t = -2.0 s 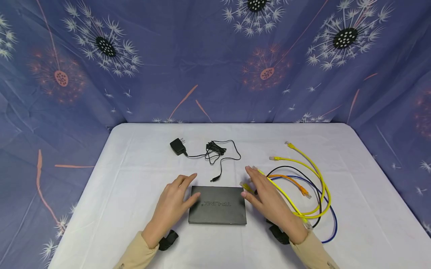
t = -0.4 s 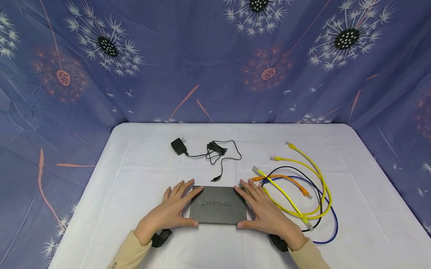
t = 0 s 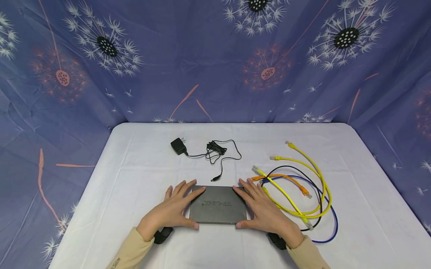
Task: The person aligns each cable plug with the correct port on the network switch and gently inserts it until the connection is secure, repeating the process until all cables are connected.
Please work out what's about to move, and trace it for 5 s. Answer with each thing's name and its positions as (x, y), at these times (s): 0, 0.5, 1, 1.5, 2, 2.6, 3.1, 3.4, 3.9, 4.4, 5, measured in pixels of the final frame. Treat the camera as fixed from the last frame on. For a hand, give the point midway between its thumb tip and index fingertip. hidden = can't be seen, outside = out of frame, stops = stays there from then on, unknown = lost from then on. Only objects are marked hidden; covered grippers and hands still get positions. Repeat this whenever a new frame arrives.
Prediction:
gray TP-Link network switch: (218, 205) (218, 204) (218, 204) (220, 198) (221, 193) (223, 189) (224, 185) (224, 181) (222, 176) (219, 175) (217, 184)
left hand: (205, 207) (206, 207) (205, 206) (206, 199) (206, 194) (206, 190) (207, 186) (208, 182) (207, 176) (203, 173) (199, 169)
right hand: (239, 207) (238, 208) (237, 206) (240, 199) (242, 196) (245, 193) (246, 189) (247, 186) (246, 183) (241, 184) (246, 188)

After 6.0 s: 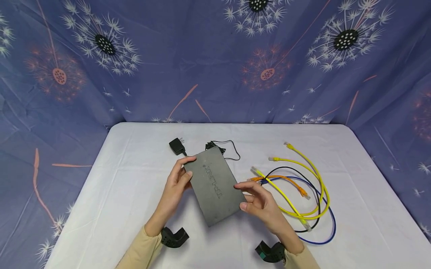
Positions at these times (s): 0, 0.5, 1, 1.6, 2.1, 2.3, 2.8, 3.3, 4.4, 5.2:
gray TP-Link network switch: (214, 185) (214, 179) (212, 179) (208, 178) (203, 179) (199, 179) (194, 179) (189, 181) (185, 184) (185, 187)
left hand: (198, 166) (203, 169) (203, 167) (204, 166) (198, 169) (194, 169) (189, 169) (184, 170) (180, 175) (181, 178)
right hand: (242, 196) (239, 195) (235, 197) (230, 197) (223, 198) (221, 197) (225, 190) (229, 182) (226, 176) (228, 172)

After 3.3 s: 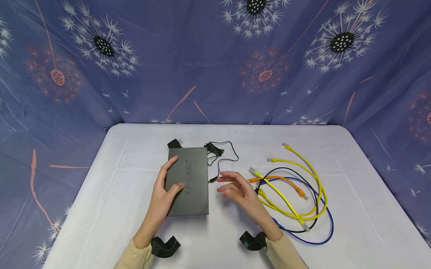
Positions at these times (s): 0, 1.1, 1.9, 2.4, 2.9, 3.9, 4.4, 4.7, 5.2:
gray TP-Link network switch: (187, 182) (184, 185) (184, 188) (185, 190) (187, 191) (192, 192) (195, 193) (196, 193) (198, 193)
left hand: (183, 171) (179, 176) (179, 179) (181, 180) (182, 181) (188, 182) (190, 182) (191, 182) (194, 182)
right hand: (227, 182) (224, 177) (227, 173) (229, 174) (230, 175) (233, 174) (233, 169) stops

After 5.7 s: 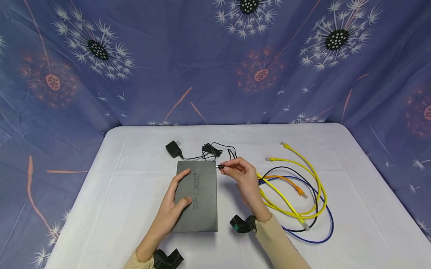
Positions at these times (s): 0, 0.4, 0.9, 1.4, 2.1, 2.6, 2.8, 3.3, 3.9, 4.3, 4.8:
short bright yellow ethernet cable: (281, 194) (281, 194) (281, 194) (281, 194) (281, 194) (281, 194) (281, 194) (281, 194) (286, 200) (288, 202) (290, 203)
right hand: (228, 167) (228, 168) (227, 169) (228, 167) (243, 167) (251, 171) (253, 171) (255, 172) (257, 173) (258, 172) (261, 170)

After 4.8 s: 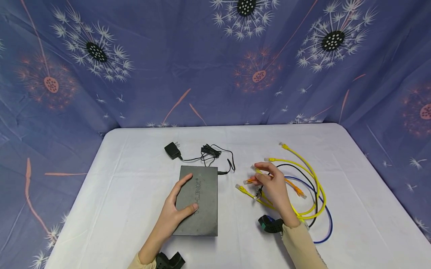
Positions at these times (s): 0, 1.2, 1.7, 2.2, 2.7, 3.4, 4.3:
short bright yellow ethernet cable: (288, 202) (276, 192) (272, 195) (267, 190) (260, 182) (269, 177) (270, 176)
right hand: (259, 170) (253, 167) (249, 170) (245, 172) (240, 175) stops

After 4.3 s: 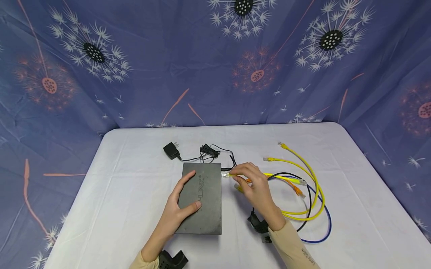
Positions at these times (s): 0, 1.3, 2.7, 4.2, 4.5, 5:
short bright yellow ethernet cable: (267, 176) (266, 174) (264, 174) (256, 174) stops
right hand: (235, 176) (233, 173) (232, 173) (253, 192) (253, 198) (252, 205)

